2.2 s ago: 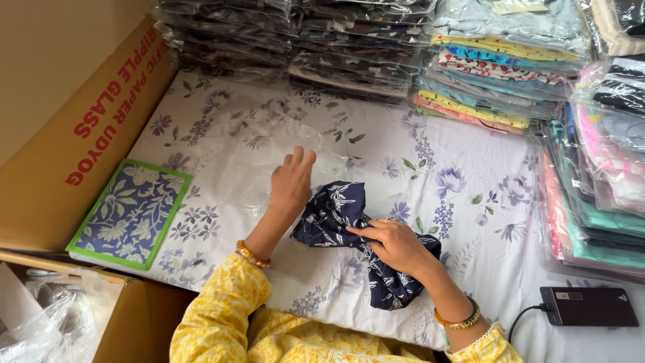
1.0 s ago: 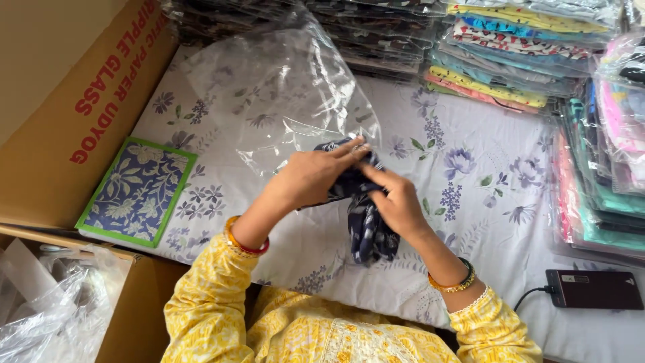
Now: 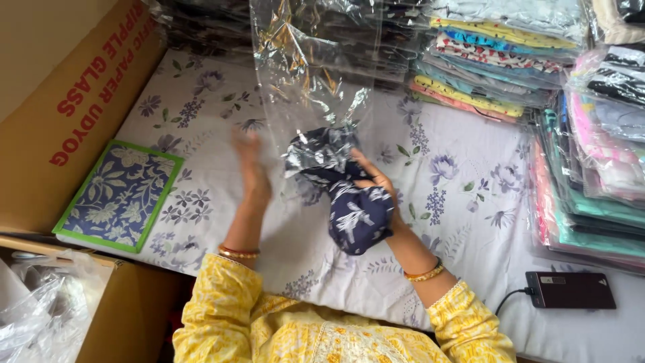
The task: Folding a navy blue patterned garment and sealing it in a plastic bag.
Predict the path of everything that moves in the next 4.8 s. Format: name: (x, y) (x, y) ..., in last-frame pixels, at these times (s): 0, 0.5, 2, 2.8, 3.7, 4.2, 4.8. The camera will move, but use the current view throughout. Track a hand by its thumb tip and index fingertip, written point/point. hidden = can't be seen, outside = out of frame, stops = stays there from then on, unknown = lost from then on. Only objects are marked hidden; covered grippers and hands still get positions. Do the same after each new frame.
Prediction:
navy blue patterned garment: (345, 187) (340, 153) (352, 174) (358, 169) (340, 172) (333, 155) (330, 143)
clear plastic bag: (317, 86) (319, 113) (328, 148) (331, 143) (329, 150) (326, 141) (323, 134)
left hand: (255, 138)/(246, 129) (333, 203)/(356, 192) (286, 216)/(289, 201) (319, 230)/(318, 210) (332, 235)/(330, 213) (327, 235)/(323, 212) (333, 239)/(324, 209)
right hand: (356, 185)/(350, 151) (359, 158)/(363, 123) (355, 210)/(342, 184) (340, 200)/(326, 166) (320, 201)/(318, 173) (338, 203)/(327, 177) (338, 218)/(316, 195)

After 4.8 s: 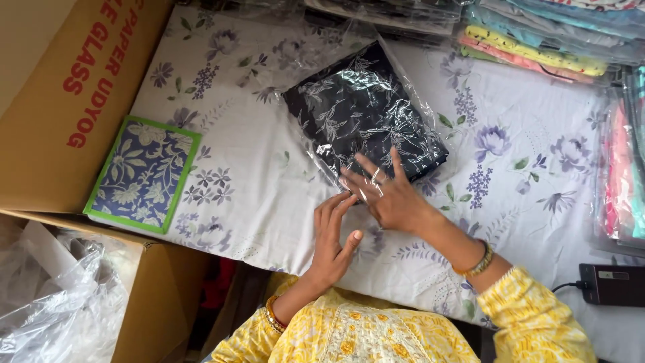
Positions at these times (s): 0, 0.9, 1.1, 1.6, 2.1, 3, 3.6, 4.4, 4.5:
navy blue patterned garment: (363, 117) (367, 121) (370, 114) (371, 117) (368, 123) (369, 127) (362, 113) (340, 138) (343, 139)
clear plastic bag: (355, 106) (362, 113) (366, 106) (367, 112) (364, 118) (365, 120) (362, 111) (347, 143) (349, 144)
left hand: (365, 233)/(355, 198) (358, 227)/(350, 194) (358, 227)/(350, 195) (358, 226)/(351, 194) (357, 229)/(349, 196) (359, 231)/(355, 200) (383, 244)/(380, 212) (388, 282)/(391, 248) (386, 279)/(389, 256)
right hand: (370, 200)/(346, 176) (382, 184)/(373, 149) (379, 183)/(377, 146) (390, 189)/(368, 170) (368, 188)/(361, 157) (368, 212)/(355, 168) (375, 178)/(360, 159) (384, 193)/(347, 180) (390, 193)/(357, 175)

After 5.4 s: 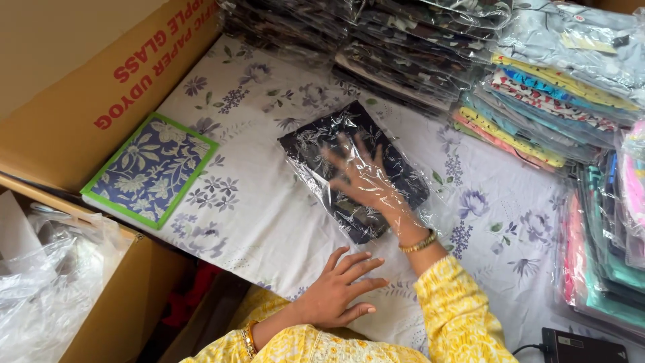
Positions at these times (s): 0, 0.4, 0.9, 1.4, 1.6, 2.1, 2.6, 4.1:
navy blue patterned garment: (354, 171) (359, 172) (369, 169) (356, 174) (355, 172) (384, 178) (396, 184) (396, 183)
clear plastic bag: (361, 178) (364, 178) (373, 179) (359, 181) (358, 179) (384, 187) (393, 197) (395, 184)
left hand: (374, 309)/(384, 282) (379, 307)/(387, 279) (371, 257)/(372, 244) (375, 192)/(377, 152) (359, 183)/(357, 146) (383, 185)/(406, 153) (322, 251)/(346, 228) (319, 219)/(329, 218)
right hand: (326, 188)/(323, 153) (353, 210)/(346, 175) (484, 229)/(475, 218) (406, 220)/(414, 185) (409, 210)/(421, 180) (424, 233)/(444, 196) (433, 263)/(442, 225) (442, 255)/(446, 264)

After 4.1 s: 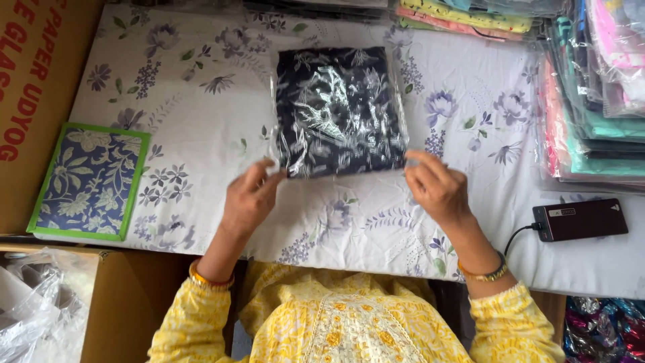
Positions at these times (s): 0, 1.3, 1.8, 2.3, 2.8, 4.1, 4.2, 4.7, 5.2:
navy blue patterned garment: (339, 111) (338, 130) (353, 129) (355, 129) (355, 119) outside outside outside outside
clear plastic bag: (339, 113) (338, 130) (352, 131) (355, 131) (355, 121) outside outside outside outside
left hand: (275, 177)/(284, 172) (354, 120)/(353, 81) (313, 122)/(301, 91) (294, 108)/(277, 87) (292, 115)/(277, 88) outside outside outside outside
right hand: (411, 169)/(417, 177) (369, 200)/(337, 171) (442, 137)/(437, 115) (421, 141)/(451, 99) (416, 143)/(435, 101) outside outside outside outside

